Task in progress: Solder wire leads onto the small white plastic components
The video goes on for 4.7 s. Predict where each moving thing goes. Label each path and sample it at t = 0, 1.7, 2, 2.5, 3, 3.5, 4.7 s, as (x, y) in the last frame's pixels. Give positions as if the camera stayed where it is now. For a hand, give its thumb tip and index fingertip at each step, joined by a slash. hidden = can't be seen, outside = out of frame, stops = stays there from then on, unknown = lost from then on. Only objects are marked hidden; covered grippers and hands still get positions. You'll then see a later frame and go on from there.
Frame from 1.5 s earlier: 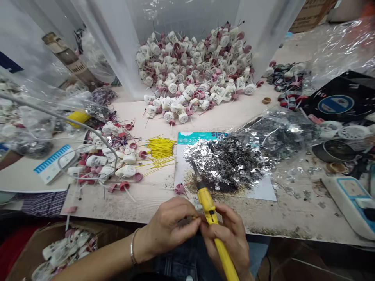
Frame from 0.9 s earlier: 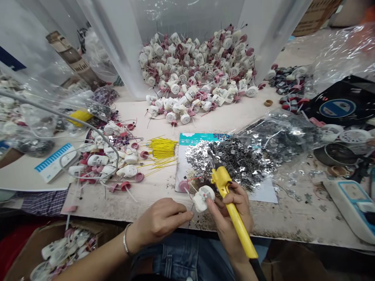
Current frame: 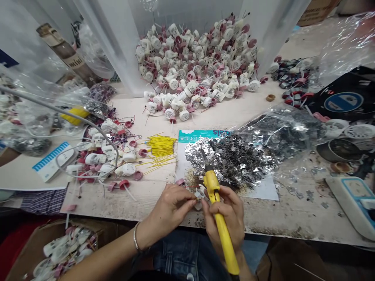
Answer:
yellow soldering iron: (218, 211) (233, 230) (211, 212) (224, 194) (217, 188) (233, 201) (235, 218)
white plastic component with wires and pink cap: (200, 194) (196, 194) (194, 195) (95, 221) hidden hidden hidden
left hand: (195, 201)/(198, 202) (187, 200)/(190, 205) (193, 209)/(190, 193) (110, 225)/(118, 199) (184, 209)/(189, 202) (182, 130)/(183, 128) (203, 190)/(191, 186)
right hand: (205, 203)/(208, 212) (225, 233)/(225, 231) (201, 204)/(200, 208) (218, 191)/(218, 189) (213, 188)/(207, 184) (223, 197)/(224, 205) (221, 209)/(226, 221)

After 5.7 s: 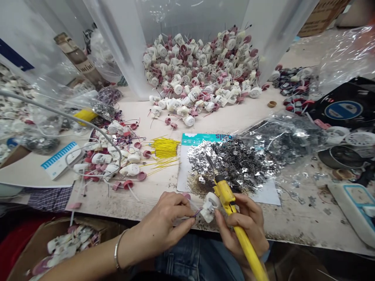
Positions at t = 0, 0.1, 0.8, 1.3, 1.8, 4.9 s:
yellow soldering iron: (235, 221) (232, 219) (232, 218) (218, 212) (224, 206) hidden
white plastic component with wires and pink cap: (209, 208) (208, 208) (205, 212) (201, 203) (207, 199) (208, 200)
left hand: (194, 219)/(197, 220) (193, 215)/(197, 224) (194, 209)/(192, 210) (193, 229)/(184, 242) (191, 229)/(192, 231) (197, 201)/(199, 205)
right hand: (219, 212)/(226, 225) (218, 212)/(224, 225) (216, 212)/(225, 224) (210, 206)/(208, 211) (213, 201)/(215, 204) unknown

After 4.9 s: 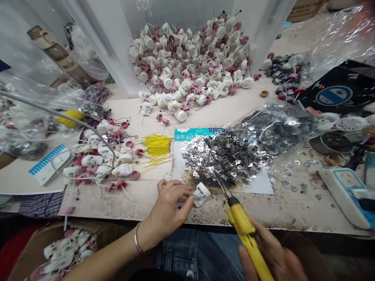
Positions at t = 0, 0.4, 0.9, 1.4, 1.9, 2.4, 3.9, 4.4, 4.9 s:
yellow soldering iron: hidden (221, 213) (233, 216) (233, 220) (231, 220) (223, 211) (215, 212) (231, 192) (245, 211)
white plastic component with wires and pink cap: (201, 194) (202, 196) (198, 198) (198, 198) (198, 198) (198, 198) (192, 202) stops
left hand: (191, 196)/(193, 201) (191, 193)/(193, 196) (188, 179)/(189, 184) (188, 176)/(187, 182) (188, 177)/(187, 183) (188, 178)/(188, 182) (182, 177)/(182, 183) (171, 166)/(172, 167) (168, 156)/(172, 158)

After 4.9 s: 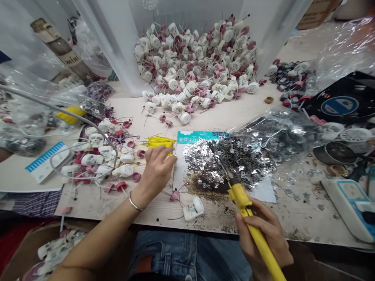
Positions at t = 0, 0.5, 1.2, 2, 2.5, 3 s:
yellow soldering iron: (250, 220) (239, 221) (245, 243) (236, 241) (242, 234) (218, 223)
left hand: (172, 159)/(175, 161) (200, 185)/(201, 190) (199, 184)/(200, 187) (201, 182)/(198, 187) (193, 185)/(193, 189) (191, 184)/(195, 182)
right hand: (234, 210)/(237, 215) (227, 212)/(228, 215) (251, 253)/(251, 242) (239, 252)/(236, 238) (234, 236)/(235, 233) (206, 214)/(211, 225)

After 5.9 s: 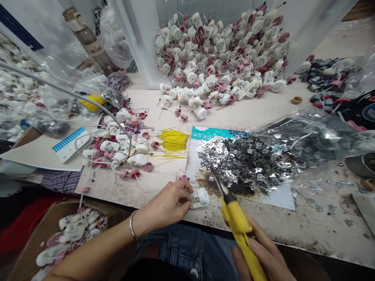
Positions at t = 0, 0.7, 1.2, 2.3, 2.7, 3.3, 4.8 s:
yellow soldering iron: (243, 237) (236, 212) (228, 200) (267, 215) (227, 207) (216, 207) hidden
white plastic component with wires and pink cap: (200, 197) (193, 202) hidden hidden hidden hidden hidden
white plastic component with wires and pink cap: (200, 113) (200, 113) (200, 113) (209, 170) (204, 202) (205, 195) (209, 192)
left hand: (189, 202)/(191, 213) (196, 215)/(200, 192) unknown
right hand: (229, 235)/(227, 234) (219, 203)/(224, 214) (217, 198)/(220, 205) (244, 206)/(255, 224) (214, 200)/(218, 207) (207, 201)/(209, 202) unknown

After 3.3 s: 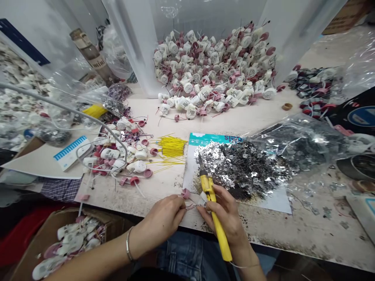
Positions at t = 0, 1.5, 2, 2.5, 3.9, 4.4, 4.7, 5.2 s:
yellow soldering iron: (214, 212) hidden hidden (249, 237) hidden hidden hidden (225, 215)
left hand: (183, 207)/(183, 214) (199, 207)/(199, 213) (201, 205)/(201, 211) (205, 212)/(201, 202) (200, 204)/(202, 212) (201, 203)/(202, 210) (201, 203)/(202, 210) (202, 205)/(201, 207)

